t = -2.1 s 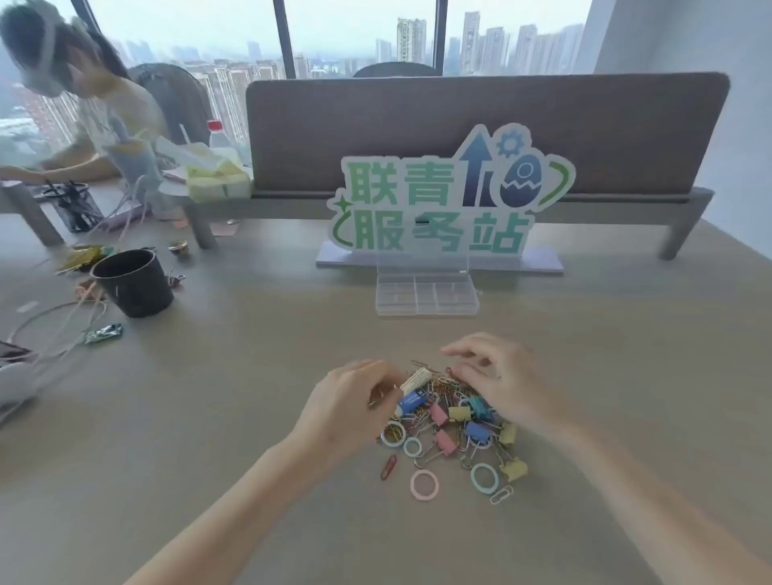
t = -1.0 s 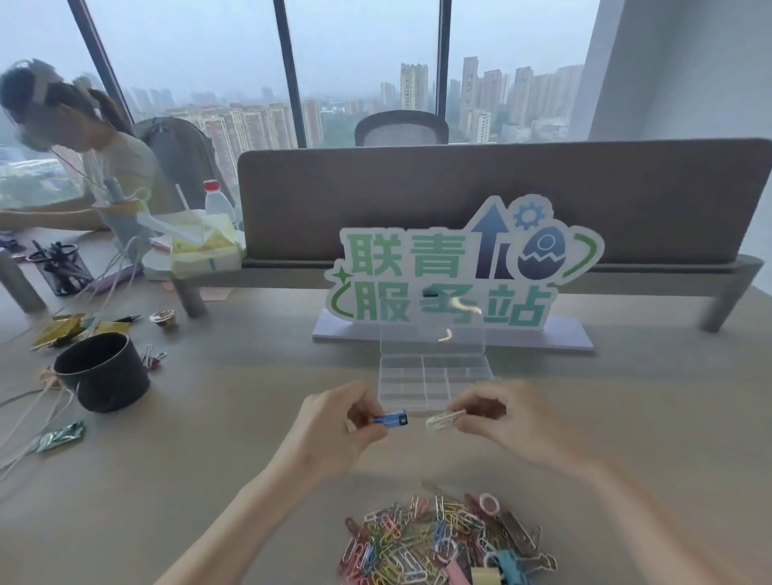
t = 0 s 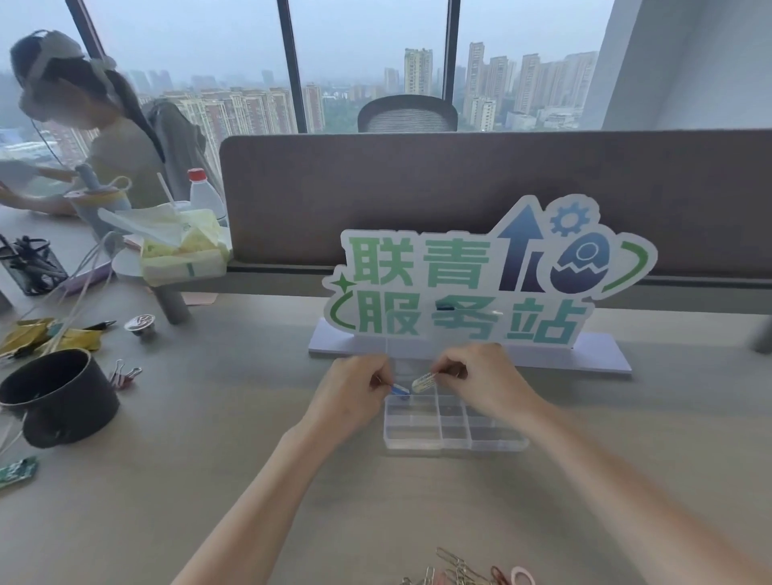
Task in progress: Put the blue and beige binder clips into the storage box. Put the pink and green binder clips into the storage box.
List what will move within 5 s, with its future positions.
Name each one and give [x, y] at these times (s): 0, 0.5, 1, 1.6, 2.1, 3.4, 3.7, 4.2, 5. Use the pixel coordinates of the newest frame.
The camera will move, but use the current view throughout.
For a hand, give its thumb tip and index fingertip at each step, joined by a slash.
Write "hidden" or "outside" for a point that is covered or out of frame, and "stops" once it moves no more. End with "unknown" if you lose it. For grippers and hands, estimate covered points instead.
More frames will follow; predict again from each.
blue binder clip: [401, 388] [404, 390] [407, 396] [408, 402] stops
pink binder clip: outside outside outside outside outside [462, 562] [451, 434] [435, 383] hidden
teal green binder clip: outside outside outside outside outside [591, 559] [539, 445] [498, 387] [506, 392]
left hand: [382, 389]/[387, 387] [390, 388]/[395, 389] [398, 384]/[403, 381] [401, 389]/[405, 386] [458, 561]/[465, 558] outside [447, 435]/[455, 428] [445, 389]/[448, 385] [447, 392]/[440, 393]
right hand: [438, 378]/[430, 376] [427, 384]/[421, 382] [421, 384]/[412, 381] [457, 396]/[441, 392] [522, 547]/[505, 536] outside/[561, 576] [529, 440]/[524, 436] [497, 389]/[491, 382] [498, 396]/[496, 396]

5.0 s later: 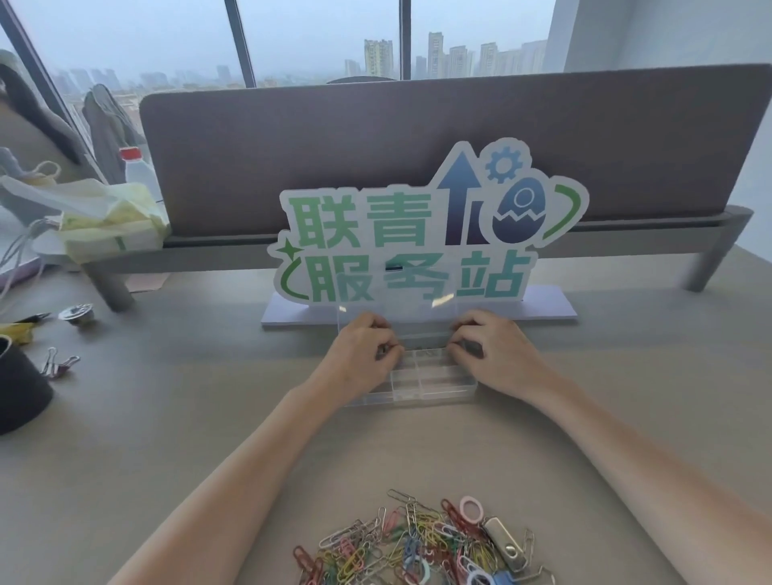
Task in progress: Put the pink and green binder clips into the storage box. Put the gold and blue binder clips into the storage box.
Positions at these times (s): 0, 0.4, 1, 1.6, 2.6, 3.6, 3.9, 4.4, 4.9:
gold-yellow binder clip: outside outside outside outside [383, 359] [397, 343] [399, 345] [398, 348] [398, 351]
gold-yellow binder clip: outside outside outside outside [469, 352] [450, 339] [448, 341] [452, 342] [443, 347]
left hand: [399, 348]/[394, 351] [411, 379]/[415, 381] outside outside [381, 365]/[388, 362] [398, 346]/[403, 342] [397, 348]/[404, 345] [400, 345]/[407, 341] [398, 347]/[402, 345]
right hand: [450, 347]/[449, 349] [480, 370]/[471, 372] outside outside [461, 362]/[462, 361] [443, 347]/[442, 342] [443, 347]/[442, 341] [441, 345]/[444, 345] [453, 345]/[446, 339]

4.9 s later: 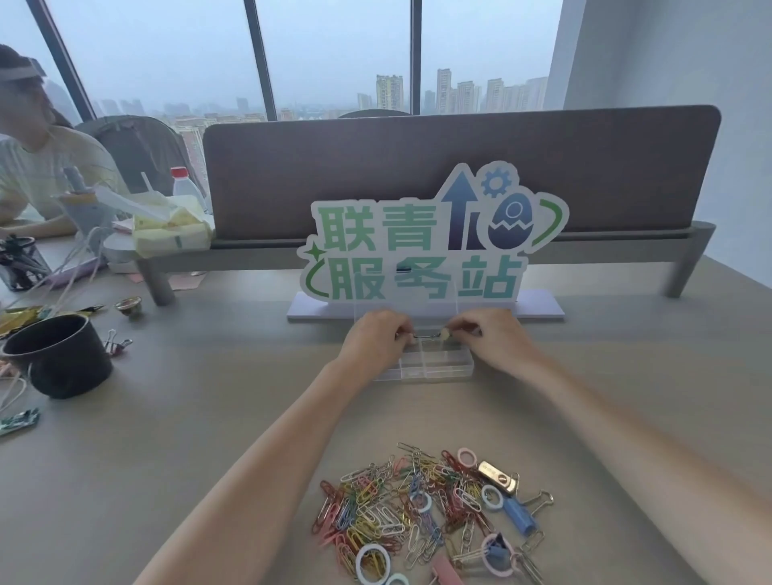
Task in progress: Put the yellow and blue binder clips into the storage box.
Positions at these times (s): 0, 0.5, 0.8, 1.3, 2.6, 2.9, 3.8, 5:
pink binder clip: [445, 571] [445, 571] [446, 569] [435, 543] [401, 331] [411, 333] hidden [434, 360]
blue binder clip: [497, 551] [497, 551] [497, 551] [512, 512] [471, 330] [469, 336] [456, 341] [465, 354]
left hand: [407, 334]/[410, 333] [420, 420]/[421, 424] outside/[444, 530] [460, 568]/[439, 535] [415, 341]/[412, 333] [423, 344]/[420, 338] [430, 347]/[434, 348] outside
right hand: [454, 332]/[448, 328] [490, 428]/[484, 427] [517, 574]/[493, 517] [510, 524]/[511, 515] [450, 344]/[451, 337] [456, 349]/[451, 343] [457, 347]/[457, 347] [539, 522]/[542, 519]

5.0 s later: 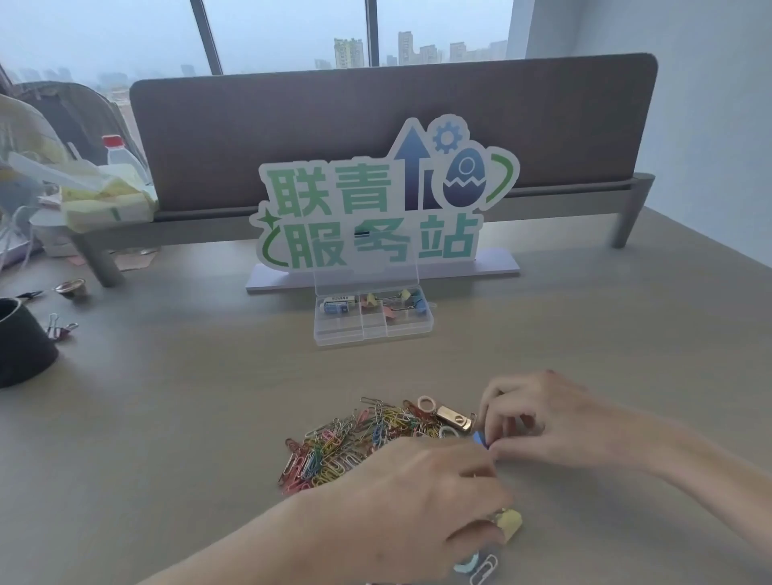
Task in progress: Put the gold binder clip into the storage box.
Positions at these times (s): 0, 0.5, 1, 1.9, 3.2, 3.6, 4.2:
yellow binder clip: [508, 523] hidden hidden [373, 308] [390, 301] stops
blue binder clip: [480, 440] [513, 447] [510, 445] [453, 325] [418, 300] [416, 305] [412, 307]
left hand: [504, 516]/[504, 512] [487, 530]/[505, 529] [496, 517]/[507, 504] [390, 316]/[386, 311] [394, 305]/[397, 303] [391, 306]/[393, 304] [374, 405]/[375, 407]
right hand: [490, 451]/[493, 448] [499, 445]/[488, 444] [519, 454]/[496, 445] [453, 333]/[452, 325] [417, 310]/[411, 298] [423, 312]/[420, 303] [445, 417]/[435, 412]

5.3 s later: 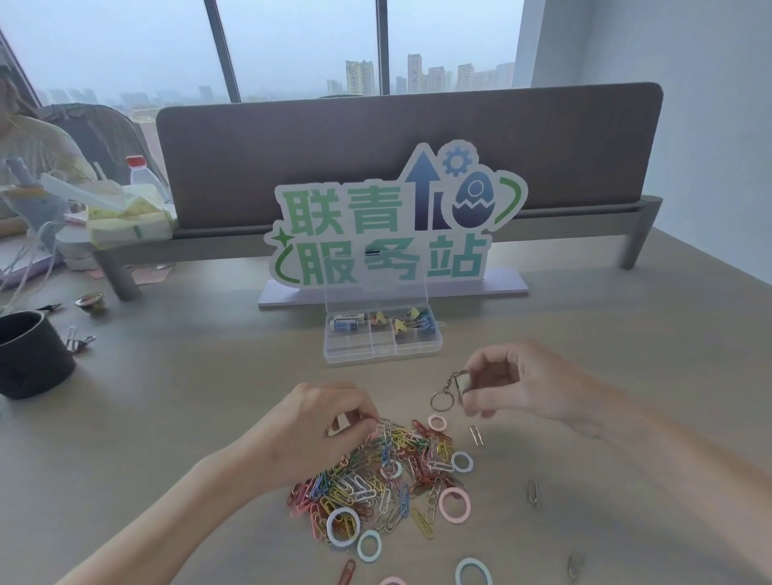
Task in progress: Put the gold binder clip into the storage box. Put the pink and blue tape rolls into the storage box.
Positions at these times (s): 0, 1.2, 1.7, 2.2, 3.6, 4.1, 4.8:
gold metal USB-style clip with key ring: [460, 386] [413, 329] [415, 336] [413, 336] [410, 346] stops
pale blue tape roll: [343, 526] [343, 526] [343, 526] [343, 526] [352, 519] [359, 516] outside
pink tape roll: [454, 504] [454, 504] [454, 504] [454, 504] [450, 496] [455, 489] [464, 564]
pink tape roll: [392, 581] [392, 581] [392, 581] [392, 581] [392, 581] [392, 581] outside
left hand: [374, 421]/[377, 428] [357, 352]/[366, 349] [359, 357]/[367, 347] [359, 359]/[367, 346] [347, 531]/[333, 534] [345, 533]/[346, 535] outside
right hand: [464, 408]/[464, 397] [415, 340]/[411, 334] [414, 338]/[410, 338] [420, 337]/[419, 335] [450, 500]/[458, 501] [455, 485]/[477, 493] [460, 573]/[480, 574]

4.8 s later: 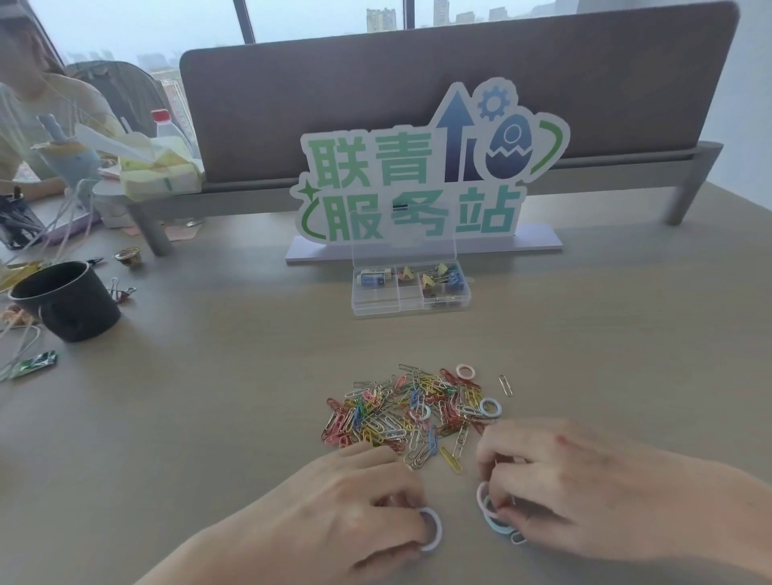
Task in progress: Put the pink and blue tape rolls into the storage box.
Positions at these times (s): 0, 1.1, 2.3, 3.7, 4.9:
pale blue tape roll: [426, 527] [404, 407] [379, 272] hidden [410, 294]
pink tape roll: [490, 499] [473, 415] [411, 297] hidden [410, 299]
pink tape roll: [427, 532] [406, 409] [380, 274] hidden [410, 297]
turquoise blue tape roll: [498, 517] [473, 420] [410, 300] hidden [410, 301]
left hand: [432, 535]/[424, 542] [393, 419]/[388, 419] [377, 279]/[375, 281] [414, 296]/[418, 294] [412, 477]/[408, 469]
right hand: [489, 504]/[508, 506] [475, 425]/[488, 430] [406, 297]/[413, 299] [447, 269]/[445, 270] [502, 422]/[497, 414]

